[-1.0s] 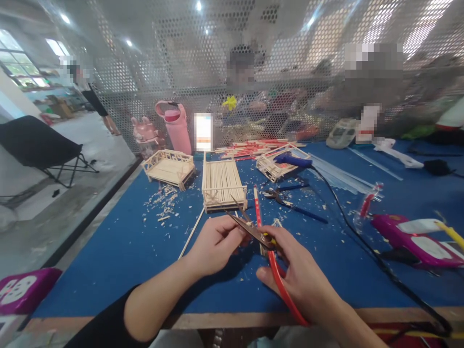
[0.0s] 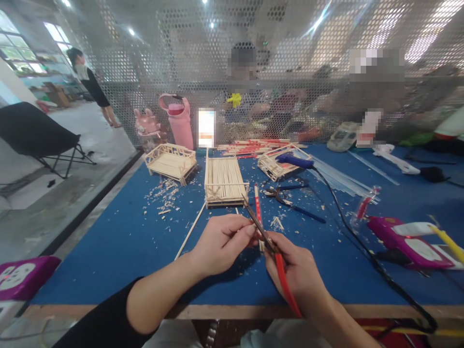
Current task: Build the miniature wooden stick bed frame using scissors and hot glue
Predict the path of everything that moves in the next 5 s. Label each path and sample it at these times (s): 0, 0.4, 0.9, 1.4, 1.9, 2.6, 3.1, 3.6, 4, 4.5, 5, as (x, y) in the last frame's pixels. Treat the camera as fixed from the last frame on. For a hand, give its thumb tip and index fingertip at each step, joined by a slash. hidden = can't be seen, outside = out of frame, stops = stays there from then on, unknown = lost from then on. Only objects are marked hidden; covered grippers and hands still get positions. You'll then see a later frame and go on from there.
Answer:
red and yellow handled scissors: (276, 253) (292, 231) (307, 245) (307, 241) (321, 241) (318, 240) (317, 240) (312, 241) (336, 244) (325, 234) (311, 230)
chopsticks in red wrapper: (258, 212) (258, 212) (258, 212) (258, 212) (258, 212) (258, 212) (258, 212) (258, 212) (258, 212) (265, 205) (159, 216)
short wooden stick piece: (254, 228) (256, 228) (236, 232) (236, 232) (236, 232) (236, 232) (236, 232) (236, 232) (236, 232) hidden hidden
left hand: (255, 226)/(258, 245) (254, 228)/(247, 244) (229, 228)/(227, 226) (217, 236)/(217, 232) (226, 216)/(236, 215) (228, 213)/(230, 218) (227, 215)/(227, 222) (226, 215)/(231, 220) (232, 218)/(232, 220) (259, 240)/(264, 223) (157, 248)/(158, 232)
right hand: (267, 250)/(255, 240) (272, 231)/(271, 223) (292, 244)/(295, 232) (293, 243)/(297, 231) (313, 247)/(317, 237) (316, 244)/(312, 230) (315, 245)/(311, 230) (313, 249)/(304, 232) (335, 252)/(328, 238) (322, 241)/(319, 228) (310, 235)/(306, 220)

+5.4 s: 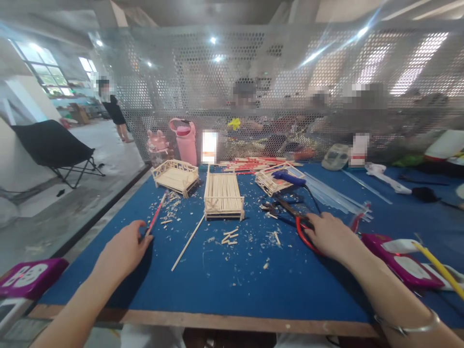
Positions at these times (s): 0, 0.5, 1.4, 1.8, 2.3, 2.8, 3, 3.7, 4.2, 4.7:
long bare wooden stick: (188, 243) (188, 243) (188, 243) (190, 235) (193, 227) (181, 231) (165, 256) (160, 228) (199, 236) (314, 234)
small pile of wood scraps: (275, 238) (276, 238) (263, 258) (240, 258) (212, 258) (182, 257) (185, 260) (185, 260) (165, 246) (164, 248)
left hand: (150, 231)/(148, 226) (189, 185)/(188, 178) (234, 242)/(229, 229) (223, 223)/(221, 221) (183, 246)/(189, 239) (173, 227)/(176, 222) (177, 233)/(183, 231) (150, 237)/(151, 239) (189, 247)/(194, 248) (218, 274)/(207, 241)
right hand: (303, 223)/(299, 215) (275, 233)/(262, 220) (260, 280)/(262, 235) (236, 281)/(236, 237) (216, 297)/(210, 258) (186, 242)/(179, 233) (199, 236)/(187, 222) (240, 339)/(220, 280) (197, 251)/(183, 243) (314, 213)/(310, 226)

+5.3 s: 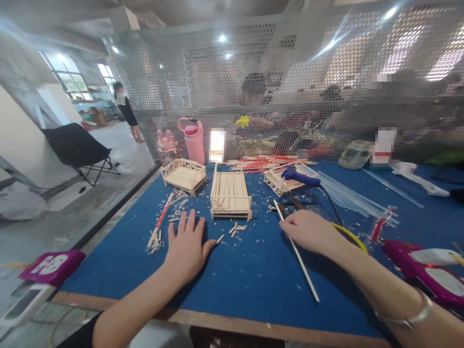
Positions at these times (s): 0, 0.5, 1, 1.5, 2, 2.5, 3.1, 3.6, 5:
red and yellow handled scissors: (319, 220) (319, 220) (319, 220) (319, 233) (319, 254) (274, 244) (259, 254) (263, 259) (269, 271)
long bare wooden stick: (296, 250) (282, 245) stops
short wooden stick piece: hidden (239, 225) (240, 225) (244, 228) (221, 203) (239, 214) (242, 217) (250, 225) (254, 236)
left hand: (211, 238)/(203, 223) (234, 218)/(234, 228) (244, 228)/(247, 225) (247, 226)/(245, 230) (233, 202)/(230, 217) (238, 207)/(238, 228) (243, 213)/(246, 239) (248, 222)/(245, 252) (253, 235)/(249, 252)
right hand: (283, 222)/(291, 240) (248, 222)/(250, 230) (241, 225)/(244, 235) unknown

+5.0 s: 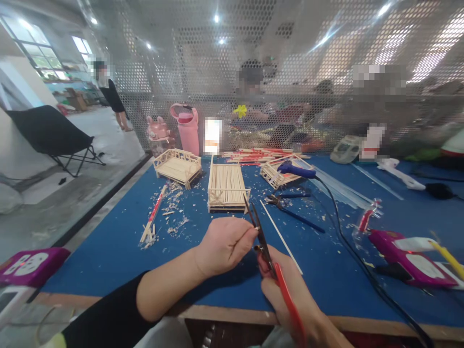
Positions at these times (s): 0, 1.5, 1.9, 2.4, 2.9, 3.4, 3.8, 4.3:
red and yellow handled scissors: (269, 263) (323, 246) (304, 231) (306, 227) stops
short wooden stick piece: (257, 229) (258, 236) (254, 224) (245, 218) (244, 218) (242, 217) (239, 206) (239, 200)
left hand: (256, 229)/(250, 246) (256, 236)/(262, 240) (254, 229)/(254, 231) (247, 218)/(246, 222) (243, 219)/(244, 223) (243, 221)/(244, 224) (230, 212)/(223, 202) (228, 199)/(233, 182)
right hand: (267, 283)/(267, 273) (314, 249)/(324, 255) (289, 226)/(295, 227) (247, 217)/(246, 222) (245, 219)/(244, 226) (245, 216)/(242, 220) (238, 203)/(236, 208) (242, 199)/(238, 201)

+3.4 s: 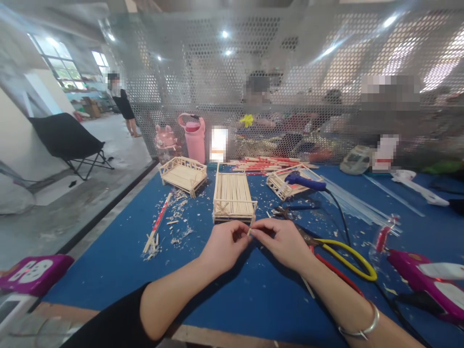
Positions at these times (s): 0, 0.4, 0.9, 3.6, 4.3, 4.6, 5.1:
red and yellow handled scissors: (318, 244) (318, 244) (318, 244) (273, 287) (293, 255) (290, 241) (286, 255)
short wooden stick piece: (249, 231) (245, 218) (246, 212) (263, 245) (264, 255) (255, 240) (254, 233)
left hand: (250, 235)/(251, 238) (237, 225)/(229, 214) (235, 211)/(240, 193) (266, 252)/(263, 252) (275, 262)/(272, 257) (265, 242)/(265, 247) (263, 236)/(259, 246)
right hand: (253, 230)/(248, 233) (245, 216)/(242, 220) (249, 211)/(245, 213) (252, 287)/(260, 306) (267, 251)/(269, 274) (270, 245)/(262, 265) (273, 268)/(280, 266)

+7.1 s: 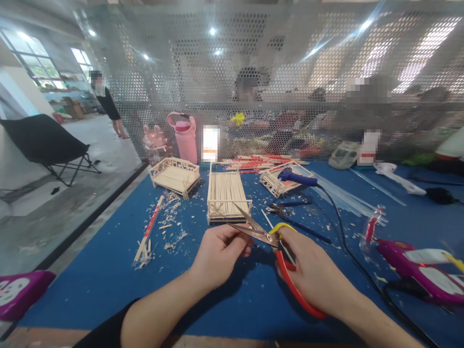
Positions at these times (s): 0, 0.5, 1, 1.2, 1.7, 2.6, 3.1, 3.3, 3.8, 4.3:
red and yellow handled scissors: (278, 242) (276, 245) (280, 243) (276, 248) (314, 252) (317, 242) stops
short wooden stick piece: (249, 234) (248, 240) (249, 228) (254, 239) (245, 235) (251, 199) (248, 205) (247, 205) (246, 209) (245, 213)
left hand: (254, 235)/(261, 238) (247, 240)/(263, 241) (258, 231)/(256, 238) (258, 240)/(260, 252) (247, 239)/(251, 238) (247, 198)/(249, 197) (246, 206)/(244, 206) (245, 207)/(245, 209) (245, 207)/(245, 211) (245, 217)/(243, 212)
right hand: (279, 256)/(278, 254) (283, 261)/(278, 255) (283, 260)/(276, 252) (279, 261)/(272, 260) (318, 263)/(331, 268) (243, 210)/(243, 209) (255, 218)/(250, 202) (252, 221)/(244, 210) (249, 220)/(242, 210) (244, 213)/(244, 214)

